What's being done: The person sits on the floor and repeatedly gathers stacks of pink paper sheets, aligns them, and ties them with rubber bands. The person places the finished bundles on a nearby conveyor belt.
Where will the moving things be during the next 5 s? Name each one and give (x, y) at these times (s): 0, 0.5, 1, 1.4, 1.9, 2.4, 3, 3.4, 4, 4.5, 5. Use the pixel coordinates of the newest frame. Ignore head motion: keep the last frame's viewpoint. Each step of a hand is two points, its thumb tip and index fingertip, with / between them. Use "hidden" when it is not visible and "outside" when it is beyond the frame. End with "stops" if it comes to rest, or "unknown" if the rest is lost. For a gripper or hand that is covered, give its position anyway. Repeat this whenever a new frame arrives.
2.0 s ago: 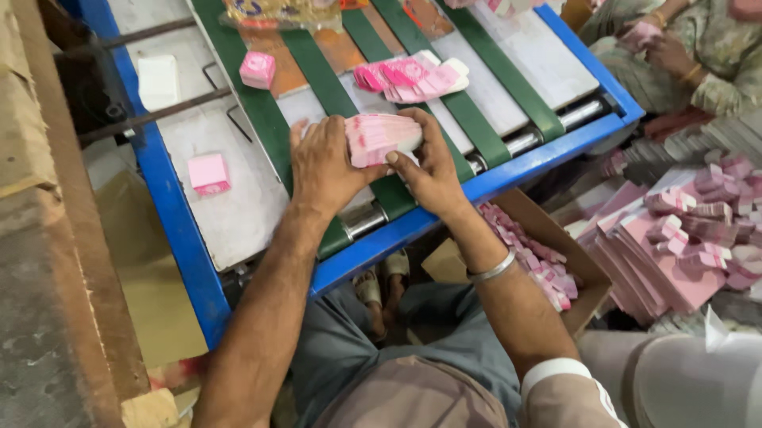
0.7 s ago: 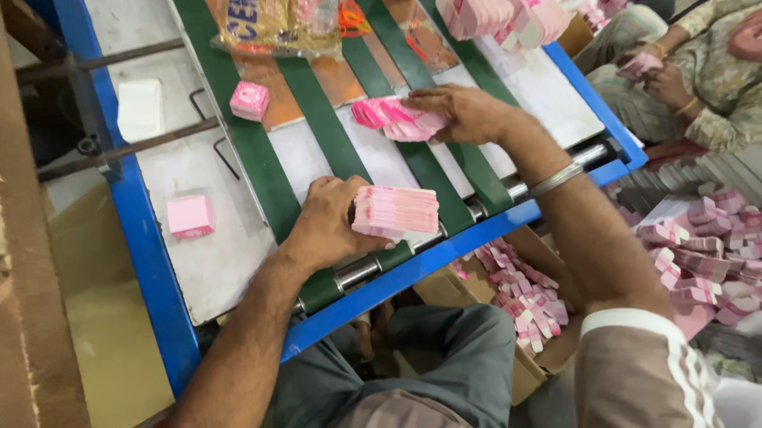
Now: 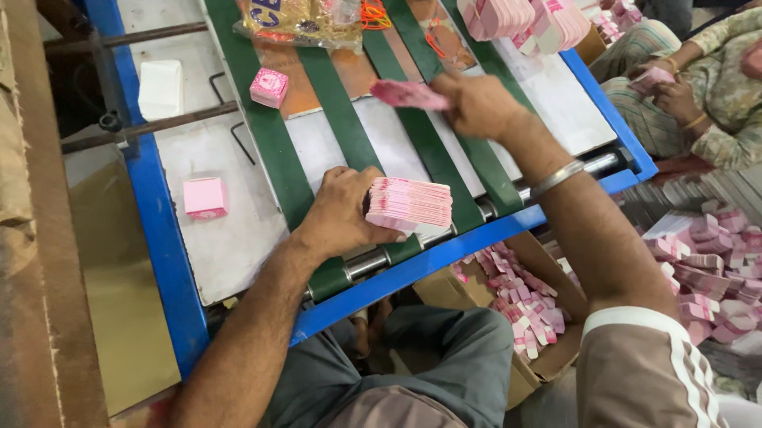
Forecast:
stack of pink paper sheets: (408, 204) (413, 207) (408, 212) (408, 212) (415, 217) (415, 216) (414, 216) (412, 217) (413, 218) (410, 185) (406, 176)
small fanned bunch of pink paper sheets: (412, 95) (403, 126) (376, 164) (369, 166) (386, 173) (405, 179) (420, 179) (413, 176) (412, 177) (406, 154) (401, 147)
left hand: (401, 241)/(386, 191) (402, 243)/(387, 195) (400, 247)/(381, 192) (400, 243)/(373, 191) (410, 247)/(378, 176) (407, 248)/(383, 189) (404, 252)/(388, 183) (401, 252)/(386, 191) (397, 246)/(383, 184) (405, 218)/(378, 161) (408, 228)/(342, 129)
right hand: (444, 111)/(438, 91) (438, 139)/(420, 107) (409, 188)/(387, 165) (386, 177)/(396, 160) (392, 185)/(390, 170) (419, 153)/(400, 164) (460, 117)/(420, 126) (484, 112)/(422, 119) (477, 126)/(425, 134) (455, 100)/(410, 120) (468, 131)/(419, 133)

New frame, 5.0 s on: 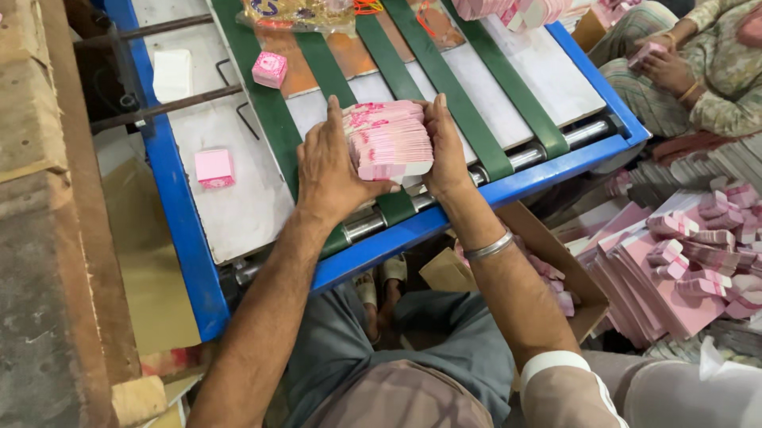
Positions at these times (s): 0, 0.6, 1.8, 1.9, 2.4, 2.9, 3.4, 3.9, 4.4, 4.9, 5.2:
stack of pink paper sheets: (391, 144) (393, 142) (399, 145) (398, 145) (394, 136) (395, 136) (387, 134) (377, 133) stops
left hand: (395, 193)/(327, 99) (396, 196)/(327, 93) (403, 202)/(347, 106) (402, 200)/(345, 108) (401, 192)/(344, 107) (402, 191)/(342, 100) (401, 185)/(341, 102) (389, 182)/(336, 101) (387, 178)/(345, 103) (390, 176)/(358, 119) (394, 181)/(352, 95)
right hand: (444, 98)/(402, 105) (425, 109)/(403, 95) (452, 101)/(410, 89) (452, 100)/(410, 90) (442, 113)/(419, 91) (454, 111)/(417, 92) (424, 133)/(419, 97) (395, 136)/(415, 97) (400, 130)/(416, 95) (408, 124)/(414, 100) (411, 122)/(413, 102)

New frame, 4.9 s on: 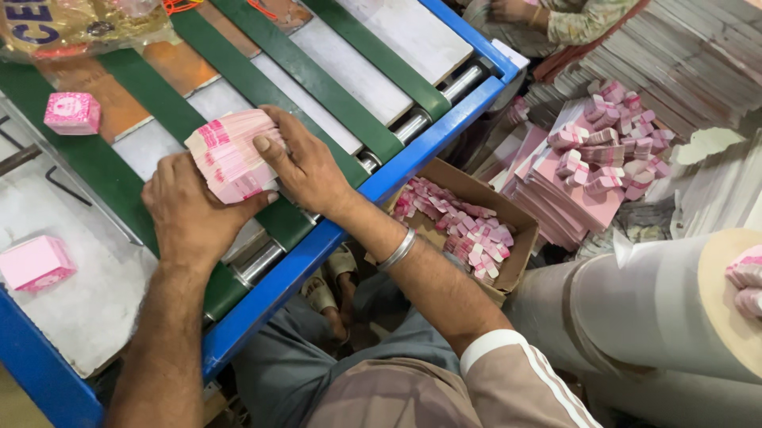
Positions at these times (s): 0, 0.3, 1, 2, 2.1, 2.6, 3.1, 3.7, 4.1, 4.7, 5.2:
stack of pink paper sheets: (236, 155) (237, 158) (239, 155) (229, 156) (231, 159) (233, 170) (243, 170) hidden hidden (257, 152) (247, 155)
left hand: (272, 202)/(206, 153) (278, 205)/(185, 128) (272, 201)/(214, 158) (260, 194)/(203, 159) (261, 197)/(204, 160) (278, 219)/(196, 135) (270, 211)/(207, 155) (273, 218)/(242, 154) (284, 220)/(255, 161) (279, 207)/(221, 156) (277, 203)/(215, 154)
right hand: (262, 142)/(266, 109) (264, 139)/(264, 112) (255, 133)/(263, 95) (213, 218)/(224, 121) (215, 222)/(222, 120) (216, 221)/(236, 146) (188, 162)/(186, 75) (174, 211)/(171, 110) (170, 213)/(161, 107) (336, 88)/(278, 94) (310, 125)/(266, 107)

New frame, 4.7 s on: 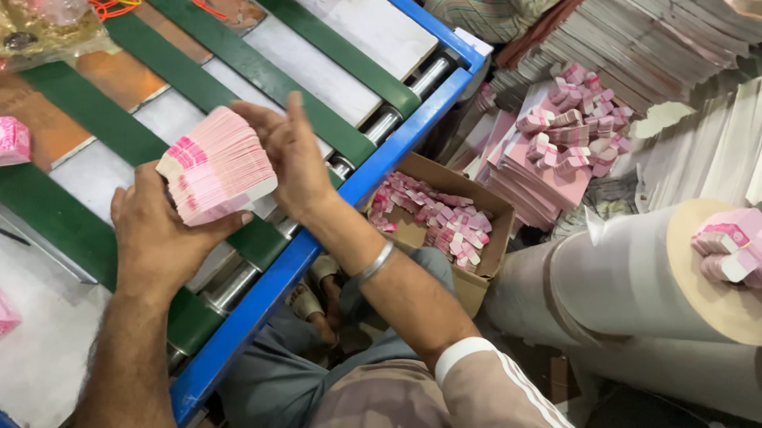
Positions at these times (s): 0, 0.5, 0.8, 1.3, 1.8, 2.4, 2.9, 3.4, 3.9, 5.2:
stack of pink paper sheets: (218, 166) (207, 171) (199, 170) (198, 163) (191, 164) (197, 160) (205, 156) (205, 173) (225, 175) (222, 187)
left hand: (246, 222)/(177, 173) (244, 217)/(171, 172) (251, 221)/(113, 144) (253, 217)/(114, 146) (240, 209)/(168, 164) (236, 202)/(159, 157) (248, 198)/(167, 154) (225, 208)/(160, 160) (214, 201)/(165, 163) (210, 201)/(160, 169)
right hand: (297, 94)/(236, 103) (271, 135)/(223, 119) (249, 134)/(223, 117) (229, 126)/(211, 103) (220, 124)/(209, 107) (230, 120)/(220, 126) (237, 114)/(226, 126) (237, 124)/(220, 136) (293, 134)/(264, 99) (257, 240)/(242, 237)

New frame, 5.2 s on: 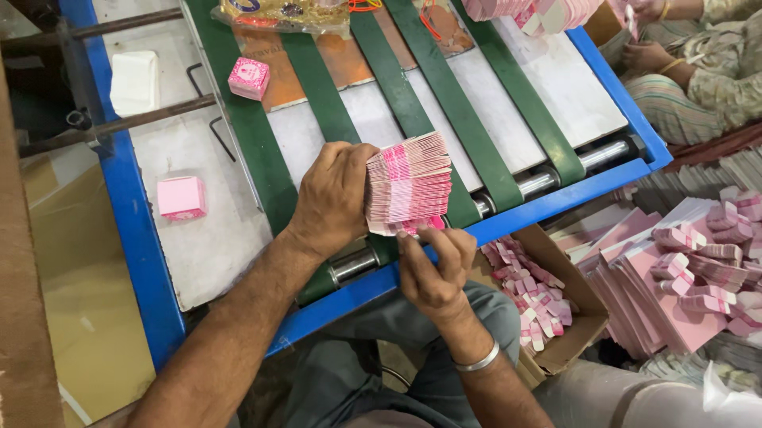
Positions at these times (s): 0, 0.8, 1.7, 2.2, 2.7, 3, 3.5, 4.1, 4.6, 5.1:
right hand: (407, 238)/(404, 233) (403, 240)/(400, 233) (397, 244)/(400, 226) (398, 242)/(399, 227) (400, 246)/(399, 227) (401, 244)/(400, 226) (396, 246)/(403, 227) (395, 246)/(401, 218) stops

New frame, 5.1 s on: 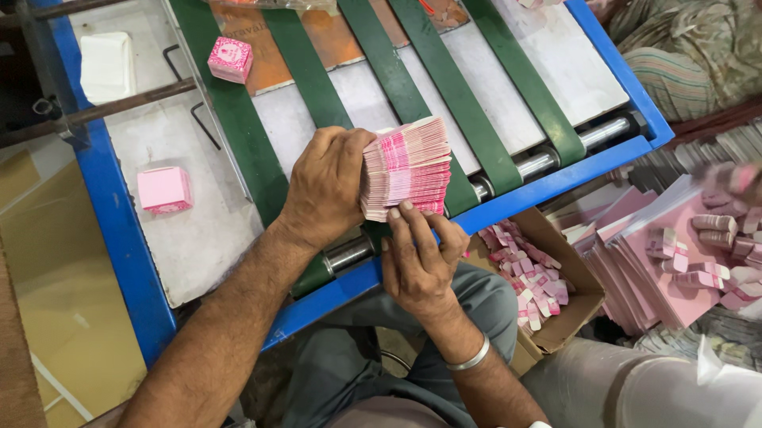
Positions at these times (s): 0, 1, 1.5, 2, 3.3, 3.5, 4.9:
right hand: (390, 236)/(392, 211) (387, 231)/(397, 202) stops

